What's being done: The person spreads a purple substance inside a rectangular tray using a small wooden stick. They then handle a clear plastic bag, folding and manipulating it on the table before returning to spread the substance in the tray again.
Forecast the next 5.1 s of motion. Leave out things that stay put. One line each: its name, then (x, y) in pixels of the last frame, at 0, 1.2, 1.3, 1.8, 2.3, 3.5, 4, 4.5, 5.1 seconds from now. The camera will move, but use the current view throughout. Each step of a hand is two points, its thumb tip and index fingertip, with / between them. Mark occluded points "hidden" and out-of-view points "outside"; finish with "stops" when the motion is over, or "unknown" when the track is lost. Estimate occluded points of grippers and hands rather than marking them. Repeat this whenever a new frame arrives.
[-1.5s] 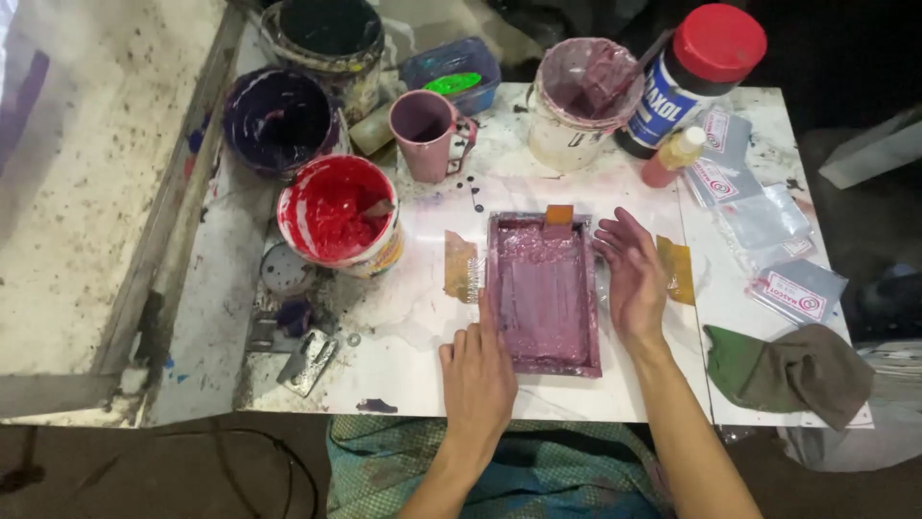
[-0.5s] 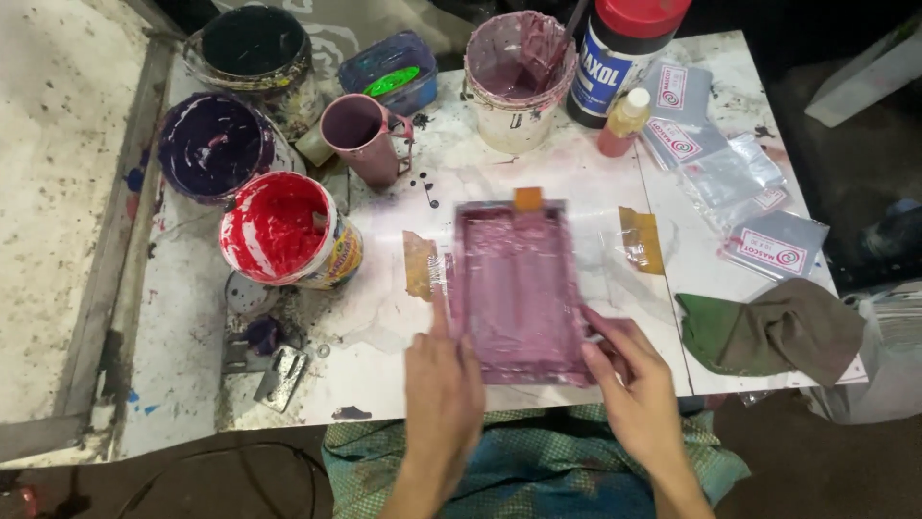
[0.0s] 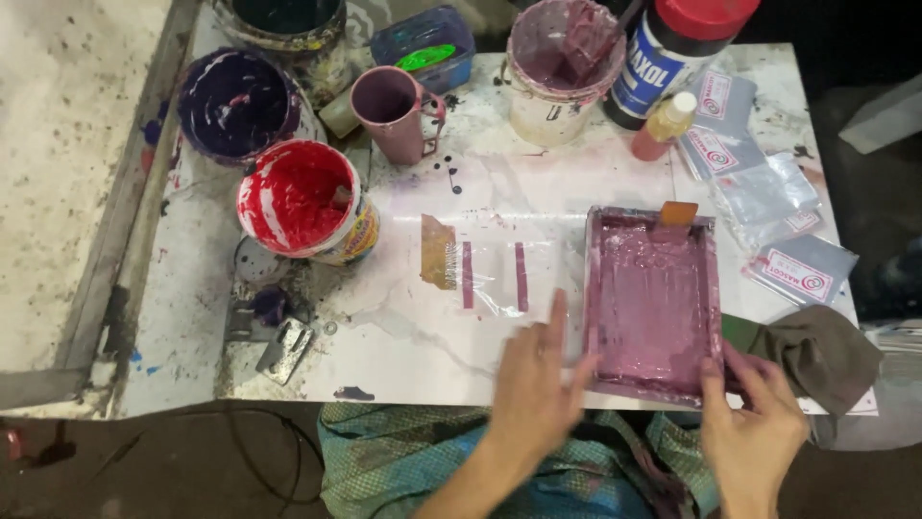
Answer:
purple ink-covered screen frame (tray): (653, 304) (575, 283) (575, 282) (575, 280) (581, 281) (565, 274) stops
small orange wooden squeegee: (676, 219) (676, 219) (676, 219) (676, 219) (676, 219) (581, 332) (570, 297) (582, 249) (566, 245)
clear plastic bag with purple stripes: (504, 277) (480, 278) (481, 277) stops
left hand: (596, 352)/(562, 291) (439, 304)/(438, 271) (438, 305)/(437, 271) (439, 305)/(438, 272) (509, 327)/(475, 267) (577, 362)/(533, 292) stops
right hand: (713, 361)/(728, 339) (631, 326)/(641, 305) (631, 326)/(642, 303) (630, 327)/(640, 305) (628, 245)/(636, 200) (609, 353)/(586, 327) (595, 314)/(573, 294) (589, 258)/(583, 244) (580, 254)/(570, 242)

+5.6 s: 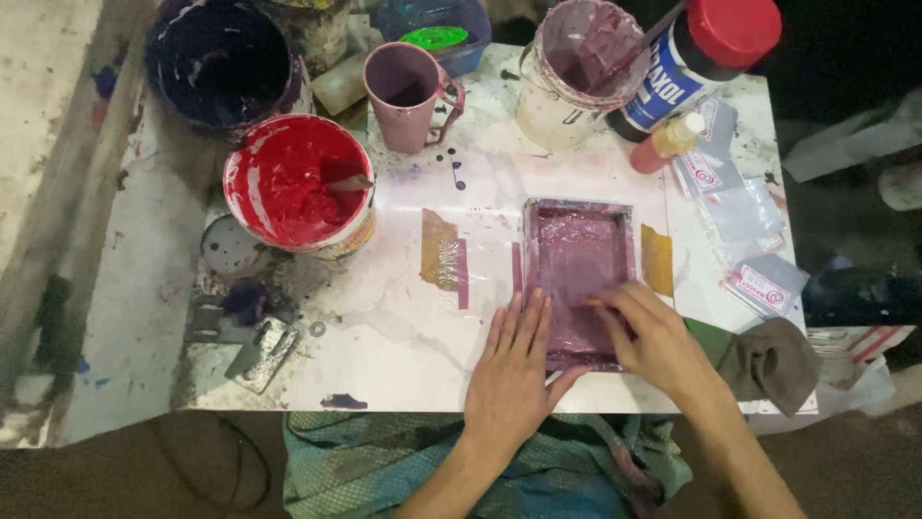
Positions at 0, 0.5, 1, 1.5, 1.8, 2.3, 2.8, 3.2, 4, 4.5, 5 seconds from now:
purple ink-covered screen frame (tray): (579, 283) (581, 283) (580, 284) (584, 290) (583, 287) (586, 289) (587, 290) (583, 290) (592, 289) (731, 313) (607, 276)
small orange wooden squeegee: (596, 303) (585, 342) (591, 301) (600, 250) (608, 243) (616, 248) (613, 217) (619, 201) stops
clear plastic bag with purple stripes: (486, 271) (486, 271) (486, 271) (486, 271) (486, 271) (486, 271) (486, 271) (486, 271) (489, 279) (509, 277) (485, 276)
left hand: (590, 373)/(548, 299) (589, 372)/(550, 297) (588, 372)/(549, 296) (590, 375)/(548, 299) (590, 373)/(547, 299) (591, 374)/(549, 298) (592, 375)/(550, 299) (581, 368)/(548, 297) (440, 297)/(448, 257) (408, 293)/(409, 254) (410, 294)/(411, 253)
right hand: (598, 314)/(587, 302) (590, 352)/(578, 337) (596, 316)/(585, 297) (597, 257)/(597, 249) (605, 249)/(604, 237) (616, 259)/(619, 243) (624, 222)/(611, 216) (613, 259)/(663, 195) (543, 369)/(639, 297) (676, 394)/(780, 337) (564, 358)/(652, 286)

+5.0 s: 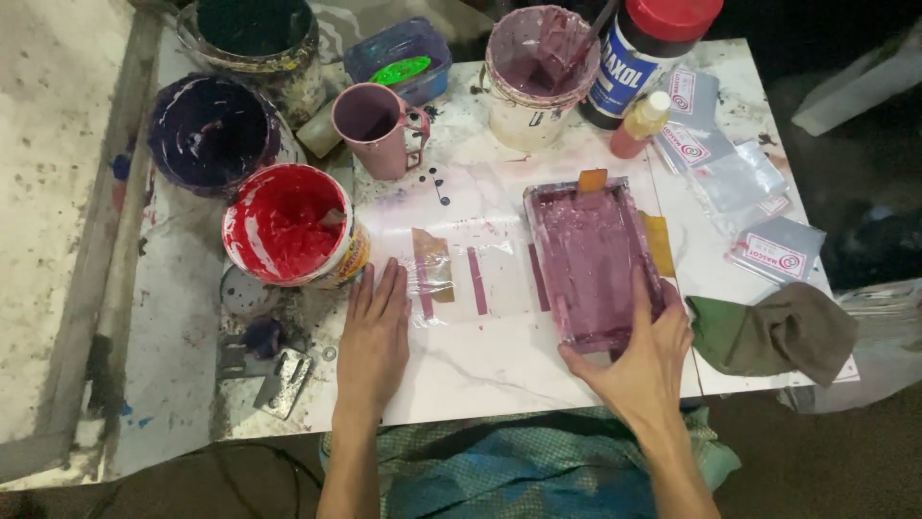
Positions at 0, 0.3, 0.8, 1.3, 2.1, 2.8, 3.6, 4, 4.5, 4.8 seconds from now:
small orange wooden squeegee: (592, 186) (592, 186) (592, 186) (602, 197) (605, 253) (592, 240) (596, 270) (602, 228) (617, 263) (591, 267)
left hand: (407, 306)/(403, 269) (407, 305)/(402, 268) (448, 313)/(423, 265) (606, 347)/(559, 295) stops
right hand: (564, 349)/(639, 265) (553, 348)/(632, 267) (618, 290)/(667, 230) (605, 207)/(597, 195) (623, 269)/(600, 247) (600, 250)/(591, 232) (612, 282)/(591, 264) (625, 232)/(601, 226) (626, 268)/(610, 257) (607, 273)/(584, 266)

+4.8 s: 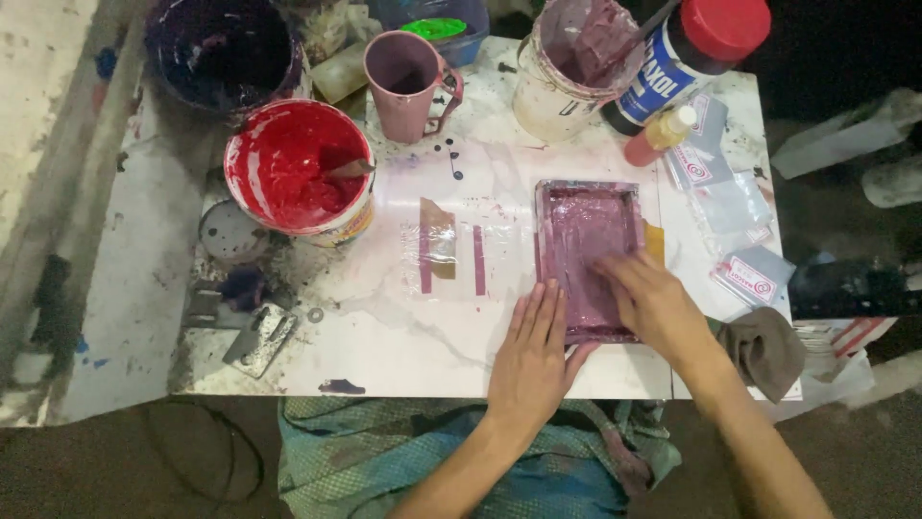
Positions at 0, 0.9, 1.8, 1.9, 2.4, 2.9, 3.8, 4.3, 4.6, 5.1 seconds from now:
small orange wooden squeegee: (599, 268) (593, 265) (572, 278) (577, 310) (601, 259) (629, 217) (626, 217) (611, 186) outside outside
left hand: (599, 343)/(567, 294) (598, 344)/(560, 285) (605, 348)/(552, 285) (599, 348)/(550, 285) (604, 347)/(550, 283) (605, 351)/(552, 285) (606, 350)/(555, 282) (607, 350)/(555, 283) (605, 348)/(562, 285) (409, 288)/(414, 263)
right hand: (610, 276)/(590, 266) (597, 270)/(583, 259) (578, 285)/(568, 271) (581, 325)/(571, 306) (605, 271)/(593, 256) (627, 224)/(628, 211) (628, 225)/(625, 210) (630, 191)/(600, 164) (609, 239)/(675, 170) (552, 332)/(638, 267)

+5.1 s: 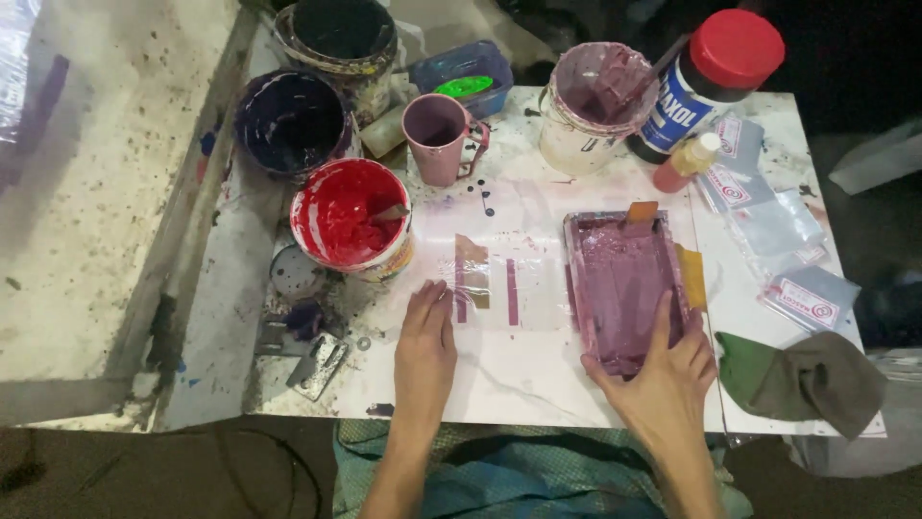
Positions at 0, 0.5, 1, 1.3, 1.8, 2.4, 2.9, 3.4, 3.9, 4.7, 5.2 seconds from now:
purple ink-covered screen frame (tray): (627, 293) (680, 236) (599, 90) (610, 91) stops
clear plastic bag with purple stripes: (511, 290) (542, 295) (545, 295) (547, 294) (549, 294) (552, 298) (312, 6) outside outside hidden hidden
green and brown cloth rag: (802, 379) (802, 379) (802, 379) (802, 379) (802, 379) (802, 379) (793, 373) (785, 367) (777, 362) (681, 346) (812, 371)
left hand: (446, 315)/(451, 292) (444, 316)/(452, 296) (448, 314)/(453, 292) (448, 311)/(455, 293) (450, 294)/(446, 286) (449, 297)/(431, 267) (269, 34)/outside (125, 9)/outside (219, 227)/(184, 114) (624, 357)/(616, 360) (662, 378)/(657, 365)
right hand: (585, 357)/(672, 291) (651, 322)/(752, 241) (553, 163)/(644, 79) (658, 215)/(733, 149) (655, 311)/(659, 304) (670, 316)/(671, 308) (683, 305)/(676, 302) (679, 308)/(673, 309) (738, 367)/(782, 357) (640, 374)/(642, 363) (822, 416)/(865, 426)

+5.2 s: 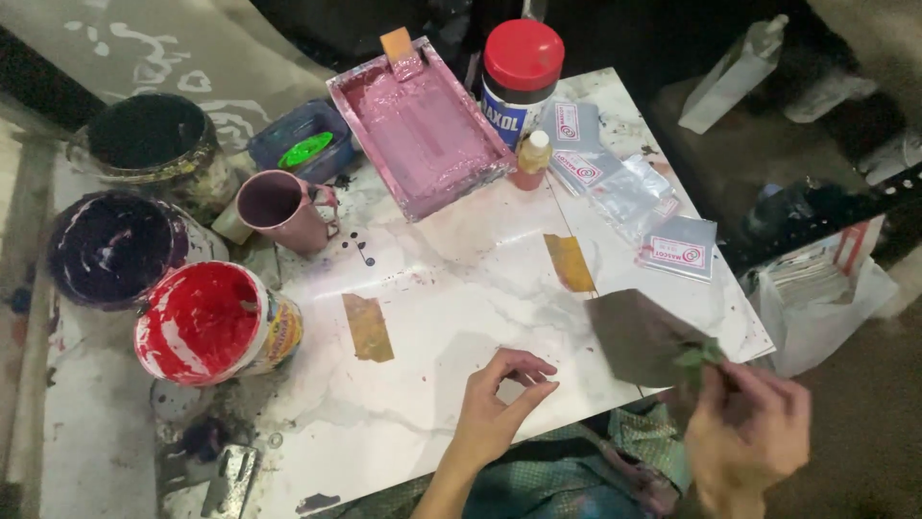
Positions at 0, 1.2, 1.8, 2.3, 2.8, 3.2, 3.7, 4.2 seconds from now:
green and brown cloth rag: (655, 343) (667, 374) stops
labeled packet of plastic bags: (678, 247) (701, 235) (677, 248) (681, 239) (639, 262) (436, 331) (430, 318) (427, 275)
left hand: (553, 382)/(547, 371) (535, 360)/(541, 365) (536, 360)/(540, 367) (532, 370)/(540, 376) (512, 361)/(533, 355) (410, 338)/(424, 327) (396, 327)/(413, 316) (410, 302)/(408, 285)
right hand: (704, 364)/(736, 363) (633, 229)/(629, 215) (680, 261)/(699, 218) (678, 266)/(680, 260) (667, 286)/(667, 275) (570, 337)/(582, 322) (543, 295)/(551, 255) (460, 284)/(453, 296)

